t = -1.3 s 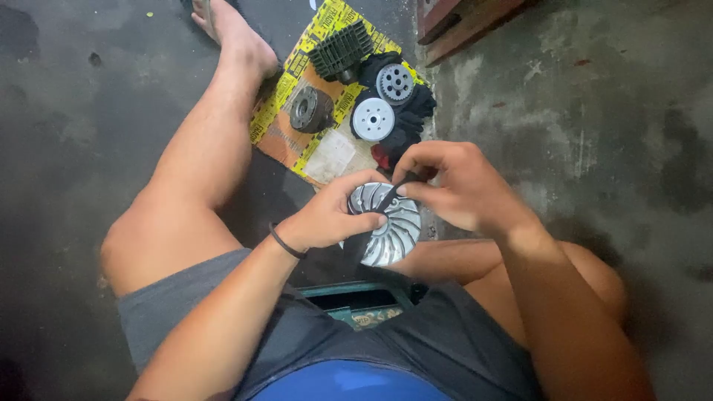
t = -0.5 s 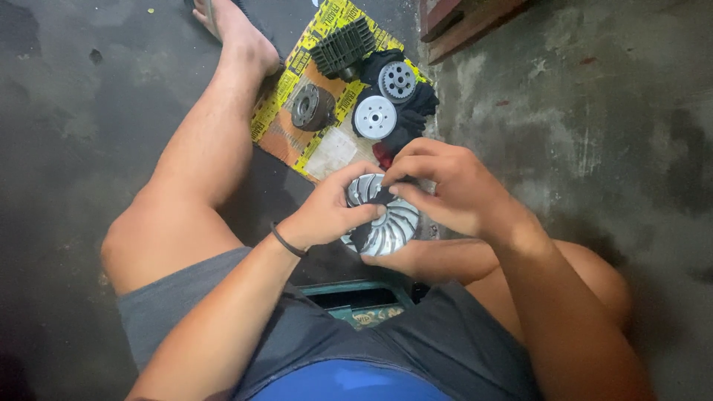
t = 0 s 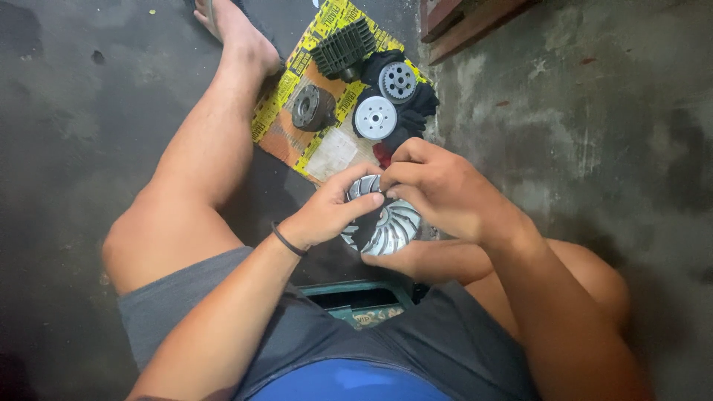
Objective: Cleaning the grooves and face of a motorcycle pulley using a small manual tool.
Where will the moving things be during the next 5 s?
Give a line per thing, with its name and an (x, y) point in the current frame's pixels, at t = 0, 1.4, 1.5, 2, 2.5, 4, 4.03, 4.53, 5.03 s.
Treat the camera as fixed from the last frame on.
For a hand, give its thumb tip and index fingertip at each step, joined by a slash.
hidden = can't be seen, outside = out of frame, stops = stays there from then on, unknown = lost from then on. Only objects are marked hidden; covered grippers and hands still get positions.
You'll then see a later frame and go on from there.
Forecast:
silver finned pulley: (379, 215) (375, 227) (375, 227) (379, 225) (379, 215) (375, 200) (375, 200) (375, 210) (408, 190)
black sandpaper strip: (373, 214) (379, 207) (380, 206) (382, 202) (369, 223) (366, 211) (366, 211) (364, 214) (399, 192)
left hand: (384, 195)/(392, 179) (381, 219)/(395, 197) (380, 219)/(393, 197) (388, 213)/(396, 192) (389, 200)/(392, 187) (376, 180)/(378, 166) (377, 181)/(379, 166) (382, 188)/(385, 178) (225, 131)/(209, 72)
right hand: (394, 186)/(389, 185) (397, 191)/(394, 191) (399, 190)/(393, 187) (415, 188)/(406, 191) (398, 181)/(394, 182) (405, 179)/(397, 174) (405, 179)/(397, 174) (403, 177)/(392, 168) (427, 181)/(418, 159)

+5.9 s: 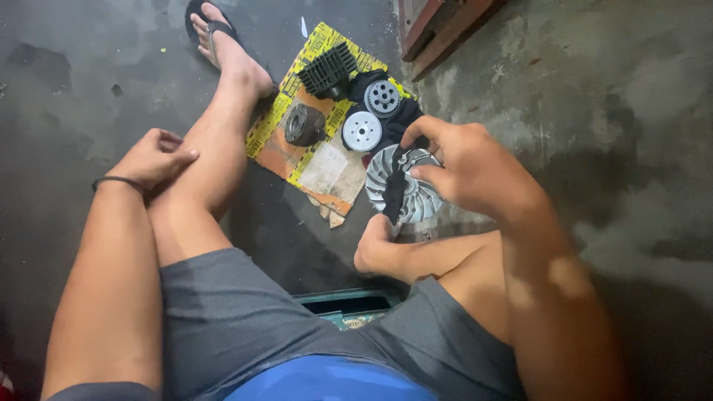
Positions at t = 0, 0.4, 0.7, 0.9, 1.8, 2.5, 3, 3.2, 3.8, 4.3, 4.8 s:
silver finned pulley: (405, 185) (381, 183) (356, 185) (361, 193) (354, 194) (354, 195) (351, 195) (351, 192) (353, 195) stops
black sandpaper strip: (394, 186) (373, 184) (348, 185) (350, 193) (339, 200) (343, 199) (339, 201) (340, 199) (339, 197) (339, 190) (341, 198)
left hand: (194, 151)/(179, 149) (316, 157)/(320, 140) (348, 176)/(351, 150) (366, 177)/(361, 162) (362, 181)/(363, 159) (361, 180)/(362, 163) (360, 183)/(362, 164) (357, 176)/(359, 160) (359, 177)/(361, 162) (355, 171)/(356, 161) (358, 175)/(360, 166)
right hand: (415, 171)/(409, 150) (396, 176)/(384, 145) (370, 177)/(359, 150) (376, 164)/(368, 156) (377, 165)/(366, 157) (376, 172)/(375, 174) (378, 166)/(376, 163) (378, 168)/(377, 167) (376, 162)/(372, 159) (384, 170)/(367, 175) (377, 175)/(370, 170)

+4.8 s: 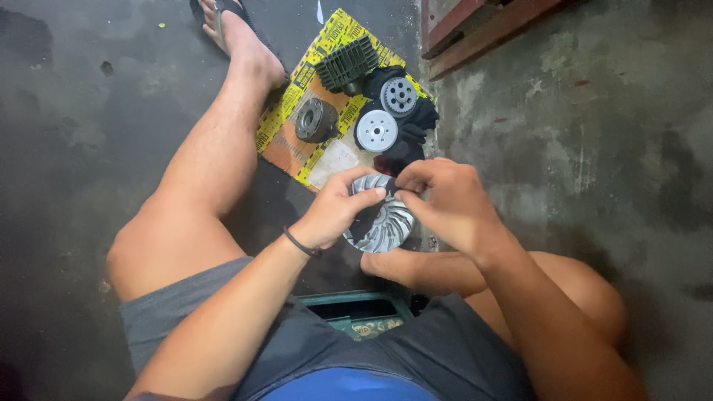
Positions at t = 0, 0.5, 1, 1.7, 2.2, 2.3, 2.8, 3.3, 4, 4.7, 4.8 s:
silver finned pulley: (378, 213) (389, 220) (385, 211) (384, 211) (384, 216) (383, 214) (381, 217) (387, 215) (378, 209) (372, 194) (373, 193)
black sandpaper strip: (369, 214) (381, 224) (375, 217) (377, 212) (378, 222) (375, 218) (377, 218) (375, 230) (367, 217) (379, 189) (382, 184)
left hand: (387, 191)/(388, 180) (397, 203)/(401, 190) (388, 193)/(392, 182) (389, 190)/(392, 178) (389, 201)/(396, 185) (387, 198)/(394, 181) (390, 199)/(394, 185) (398, 205)/(397, 183) (383, 195)/(383, 174) (370, 189)/(375, 157) (372, 188)/(376, 158)
right hand: (408, 192)/(402, 186) (417, 200)/(402, 181) (420, 189)/(412, 177) (409, 189)/(403, 179) (416, 196)/(410, 190) (421, 189)/(415, 183) (423, 194)/(404, 172) (411, 189)/(409, 178) (407, 183)/(400, 181) (408, 197)/(403, 195) (410, 189)/(406, 187)

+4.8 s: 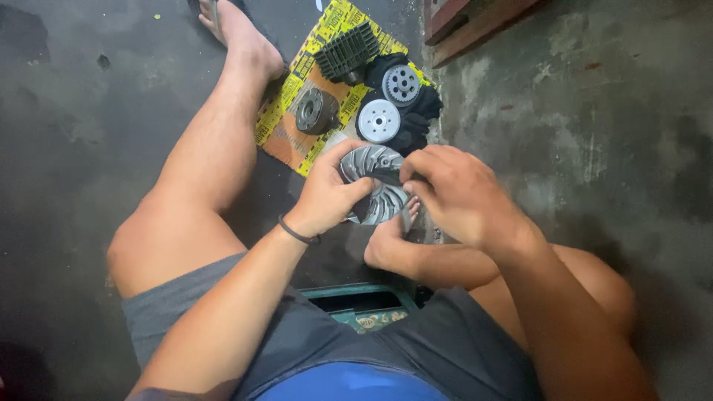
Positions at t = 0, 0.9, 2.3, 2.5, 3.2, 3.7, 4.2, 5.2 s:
silver finned pulley: (374, 185) (384, 198) (379, 183) (379, 184) (378, 191) (382, 204) (387, 215) (391, 224)
black sandpaper strip: (383, 176) (389, 186) (438, 123) (437, 127) (434, 159) (381, 210) (392, 201) (395, 208)
left hand: (374, 180)/(377, 149) (380, 194)/(390, 160) (349, 144)/(379, 145) (347, 147)/(380, 149) (345, 151)/(390, 161) (379, 172)/(391, 164) (397, 216)/(403, 186) (395, 216)/(408, 192)
right hand: (413, 181)/(408, 179) (416, 180)/(415, 177) (463, 151)/(463, 138) (448, 149)/(462, 140) (459, 162)/(449, 158) (406, 201)/(395, 196) (413, 190)/(399, 189) (414, 200)/(402, 196)

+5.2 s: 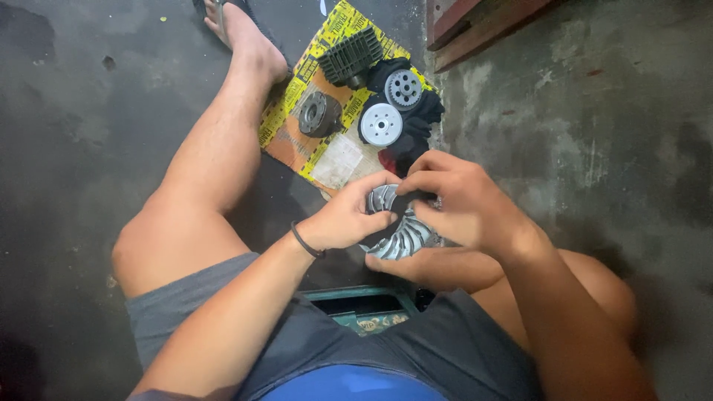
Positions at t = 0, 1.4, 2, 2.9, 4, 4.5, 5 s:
silver finned pulley: (394, 222) (395, 222) (400, 209) (395, 216) (388, 204) (390, 207) (390, 213)
black sandpaper strip: (399, 206) (386, 229) (397, 193) (399, 200) (394, 195) (395, 190) (394, 200)
left hand: (398, 214)/(412, 190) (406, 211)/(416, 193) (402, 202)/(415, 174) (396, 207)/(411, 182) (388, 195)/(399, 164) (390, 206)/(402, 172) (391, 214)/(398, 183)
right hand: (417, 198)/(405, 194) (416, 186)/(412, 183) (430, 176)/(430, 177) (428, 178)/(419, 178) (418, 209)/(413, 208) (417, 182)/(411, 181) (412, 186)/(412, 182)

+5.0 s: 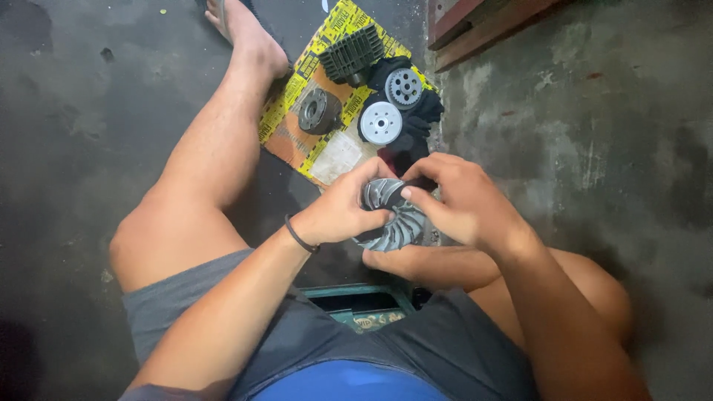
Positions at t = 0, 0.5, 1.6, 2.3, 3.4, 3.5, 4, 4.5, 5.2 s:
silver finned pulley: (389, 214) (388, 204) (373, 180) (387, 203) (388, 216) stops
black sandpaper strip: (393, 200) (395, 190) (381, 181) (396, 193) (392, 201) stops
left hand: (390, 215)/(397, 184) (394, 203)/(406, 169) (373, 181)/(376, 139) (398, 207)/(403, 168) (391, 211)/(406, 186) (387, 211)/(402, 185) (392, 214)/(404, 188) (395, 226)/(403, 195) (389, 213)/(405, 189)
right hand: (411, 187)/(411, 183) (423, 172)/(420, 174) (413, 189)/(402, 189) (409, 186)/(398, 185) (416, 190)/(401, 191) (414, 192)/(400, 193) (409, 192)/(398, 195) (407, 197)/(393, 202) (409, 198)/(398, 196)

